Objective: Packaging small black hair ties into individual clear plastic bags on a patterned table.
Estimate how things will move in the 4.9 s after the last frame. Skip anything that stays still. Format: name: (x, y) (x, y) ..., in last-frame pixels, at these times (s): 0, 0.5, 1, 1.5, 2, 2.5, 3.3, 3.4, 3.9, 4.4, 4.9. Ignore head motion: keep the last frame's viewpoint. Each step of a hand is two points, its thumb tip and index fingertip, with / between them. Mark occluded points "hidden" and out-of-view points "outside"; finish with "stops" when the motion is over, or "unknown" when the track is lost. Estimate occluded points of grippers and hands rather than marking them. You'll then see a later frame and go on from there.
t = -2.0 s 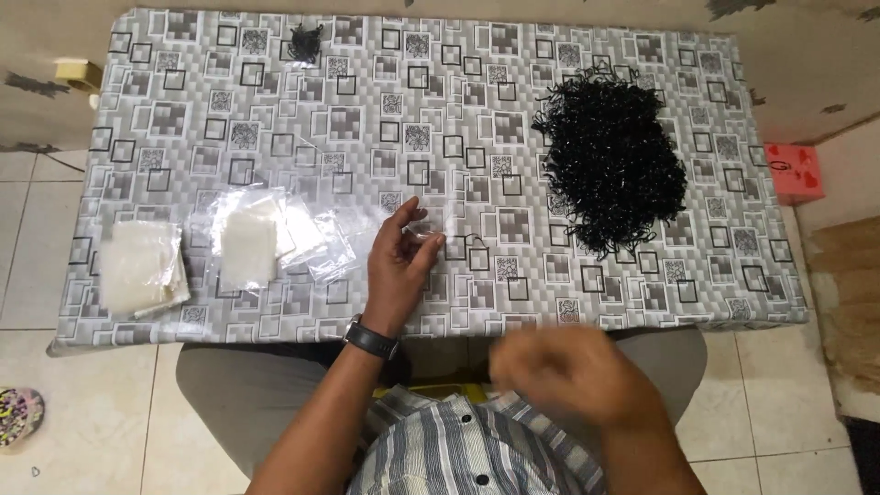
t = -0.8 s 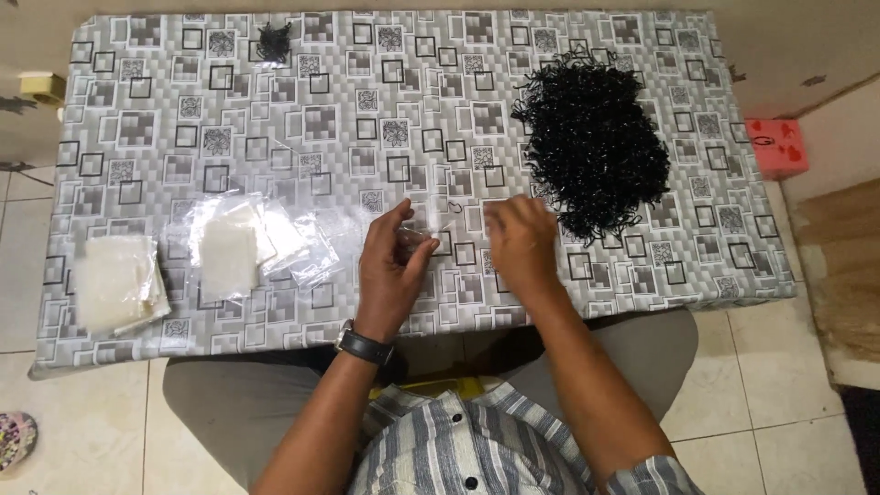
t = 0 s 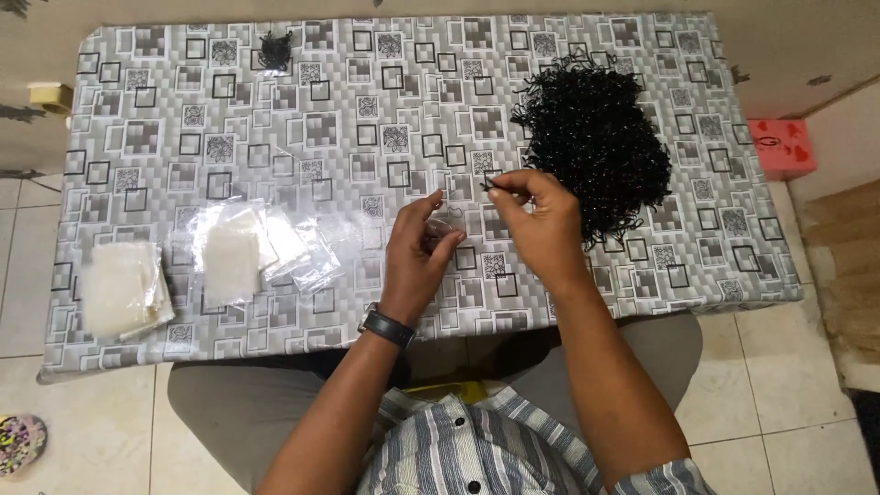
small clear plastic bag: (443, 226) (440, 224) (437, 221) (428, 206) (434, 206) (439, 212) (436, 207) (436, 207) (435, 205) (380, 194) (433, 205)
pinch of black hair ties: (488, 184) (462, 201) (449, 215) hidden hidden hidden hidden hidden hidden hidden hidden
pinch of black hair ties: hidden hidden (568, 180) (530, 160) (463, 183) (457, 190) (448, 194) (448, 193) hidden hidden hidden
left hand: (460, 233)/(437, 192) (458, 231)/(433, 189) (452, 230)/(425, 188) (444, 208)/(419, 165) (454, 216)/(429, 169) (462, 222)/(433, 170) (455, 217)/(427, 171) (455, 217)/(427, 172) (451, 214)/(419, 168) (404, 194)/(362, 164) (456, 217)/(425, 171)
right hand: (493, 195)/(494, 185) (479, 194)/(464, 189) (565, 188)/(573, 170) (530, 173)/(534, 163) (475, 185)/(468, 176) (468, 190)/(461, 184) (467, 180)/(457, 175) (467, 179)/(456, 172) (477, 228)/(475, 194) (411, 235)/(399, 217) (543, 192)/(544, 180)

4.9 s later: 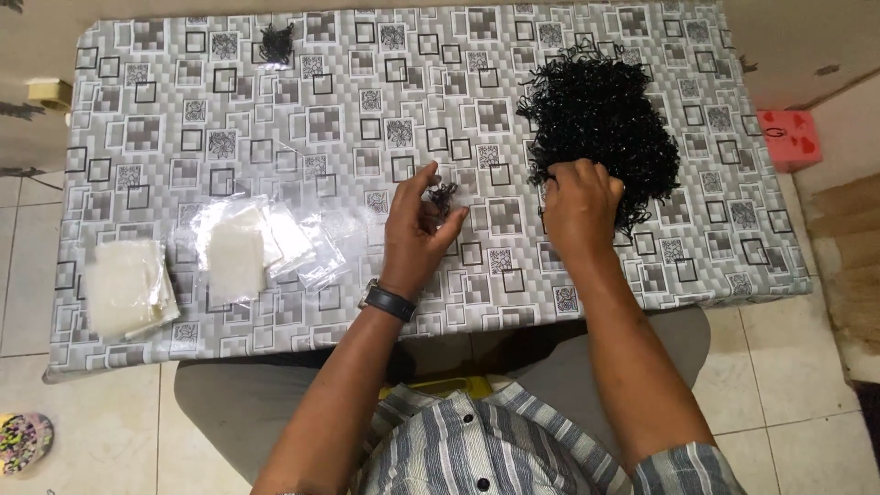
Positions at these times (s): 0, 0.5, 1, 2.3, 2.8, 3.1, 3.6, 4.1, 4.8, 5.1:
pinch of black hair ties: (550, 173) (492, 168) (471, 187) (468, 188) hidden hidden hidden hidden hidden hidden
pinch of black hair ties: hidden hidden hidden hidden hidden hidden (553, 173) (531, 162) (465, 191) hidden
left hand: (464, 210)/(433, 163) (470, 215)/(444, 166) (468, 214)/(440, 165) (468, 215)/(440, 165) (466, 213)/(436, 162) (464, 220)/(442, 168) (454, 207)/(451, 196) (461, 215)/(455, 195) stops
right hand: (551, 184)/(552, 171) (496, 176)/(501, 164) (480, 175)/(475, 165) (485, 181)/(477, 167) (476, 182)/(469, 169) (476, 189)/(457, 177) (554, 184)/(555, 172) (535, 173)/(537, 161) (487, 188)/(466, 183) (488, 202)/(455, 176)

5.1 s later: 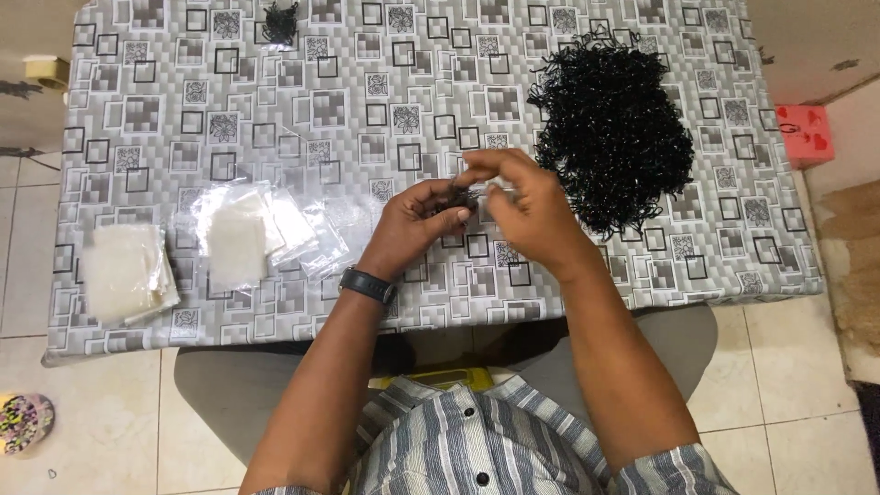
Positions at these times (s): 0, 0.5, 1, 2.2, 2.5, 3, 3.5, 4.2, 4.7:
small clear plastic bag: (461, 198) (447, 193) (442, 181) (321, 13) (318, 21) stops
small clear plastic bag: hidden hidden hidden hidden hidden hidden (321, 242) (466, 201) (466, 201)
left hand: (468, 213)/(465, 185) (458, 205)/(451, 180) (444, 185)/(440, 166) (384, 69)/(355, 29) (388, 85)/(362, 40) (353, 273)/(346, 238) (363, 282)/(356, 262) (457, 189)/(464, 171) (458, 195)/(454, 171)
right hand: (496, 193)/(463, 165) (477, 200)/(482, 169) (480, 194)/(495, 165) (483, 185)/(496, 154) (481, 183)/(512, 150) (481, 195)/(498, 169) (483, 196)/(497, 173) (481, 198)/(480, 197) (483, 194)/(476, 203)

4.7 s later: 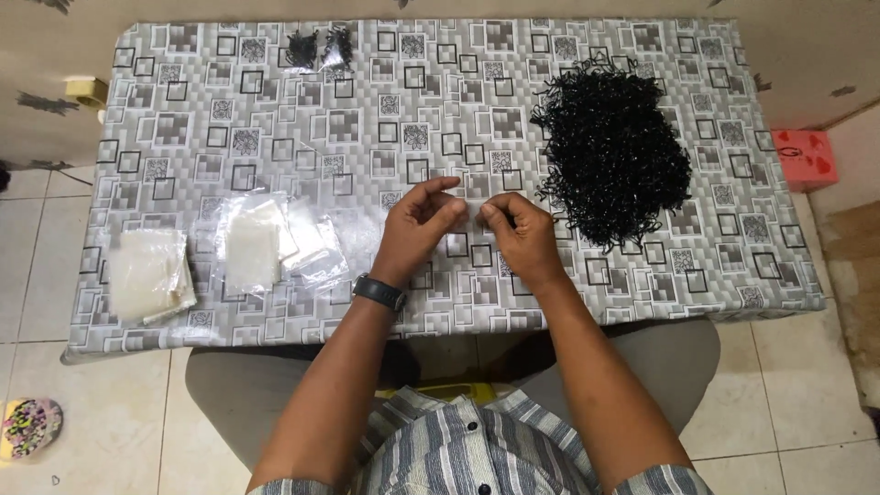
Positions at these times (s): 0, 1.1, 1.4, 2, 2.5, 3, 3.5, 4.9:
small clear plastic bag: (470, 210) (450, 192) (450, 186) (454, 184) (466, 206) stops
left hand: (463, 204)/(460, 182) (442, 191)/(447, 177) (449, 197)/(430, 171) (452, 195)/(445, 191) (453, 190)/(452, 193) (459, 191)/(460, 200) (459, 199)/(458, 208) (486, 235)/(469, 177)
right hand: (487, 204)/(480, 213) (583, 401)/(522, 403) unknown

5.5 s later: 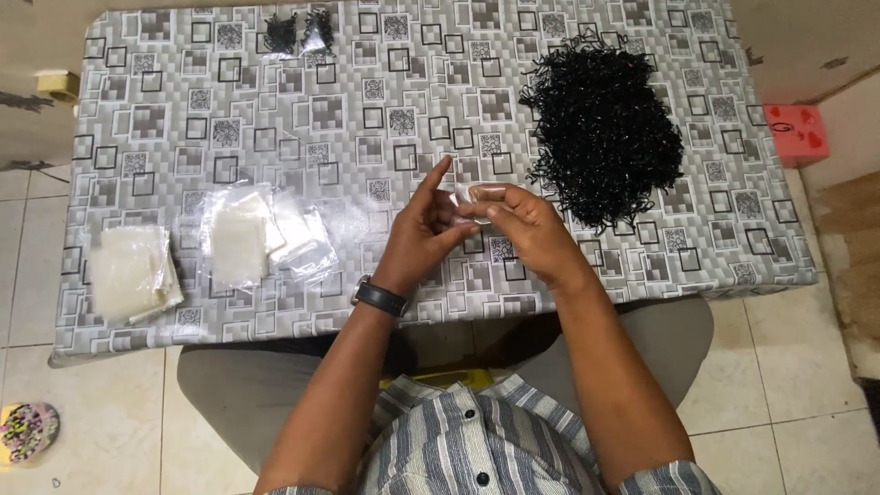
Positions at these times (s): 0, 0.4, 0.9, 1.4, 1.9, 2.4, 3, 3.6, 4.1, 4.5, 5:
small clear plastic bag: (461, 205) (459, 206) (444, 207) (435, 208) (442, 207) stops
pinch of black hair ties: hidden hidden hidden (576, 172) (479, 175) (464, 187) (449, 198) hidden hidden hidden hidden
pinch of black hair ties: hidden hidden hidden hidden hidden hidden hidden (564, 167) (463, 185) (461, 187) hidden
left hand: (477, 230)/(444, 158) (480, 235)/(455, 165) (465, 214)/(444, 167) (459, 210)/(436, 168) (464, 212)/(441, 169) stops
right hand: (491, 214)/(470, 193) (490, 216)/(475, 191) (532, 182)/(529, 163) (573, 179)/(576, 169) (489, 177)/(484, 166) (479, 183)/(470, 168) (522, 167)/(517, 151) (566, 174)/(565, 163) (476, 181)/(467, 164) (475, 163)/(469, 150) (501, 163)/(496, 148)

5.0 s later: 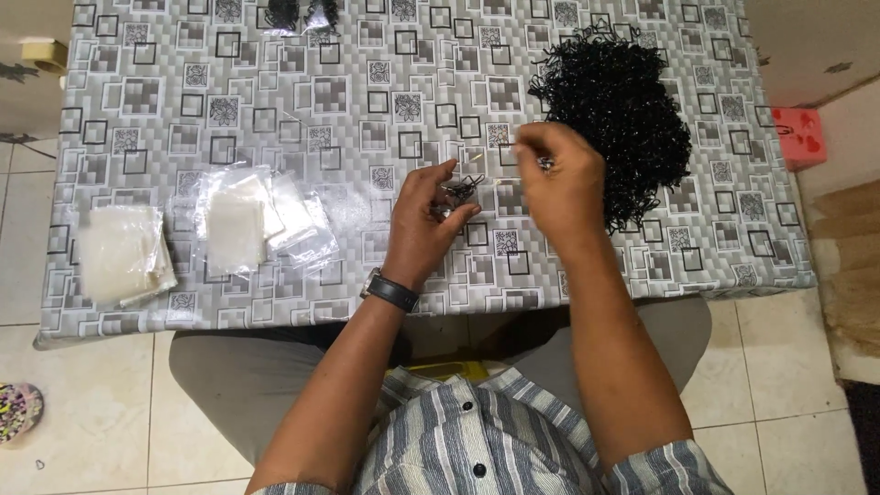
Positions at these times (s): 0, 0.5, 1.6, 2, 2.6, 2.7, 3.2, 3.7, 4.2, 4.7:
pinch of black hair ties: hidden hidden hidden hidden hidden hidden hidden (585, 172) (486, 164) (491, 177)
right hand: (517, 154)/(513, 138) (576, 161)/(582, 149) (526, 179)/(517, 158) (532, 313)/(505, 306) (583, 275)/(571, 260) (594, 247)/(593, 227) (524, 318)/(513, 302) (583, 179)/(588, 171) (492, 176)/(487, 161) (513, 170)/(499, 157)

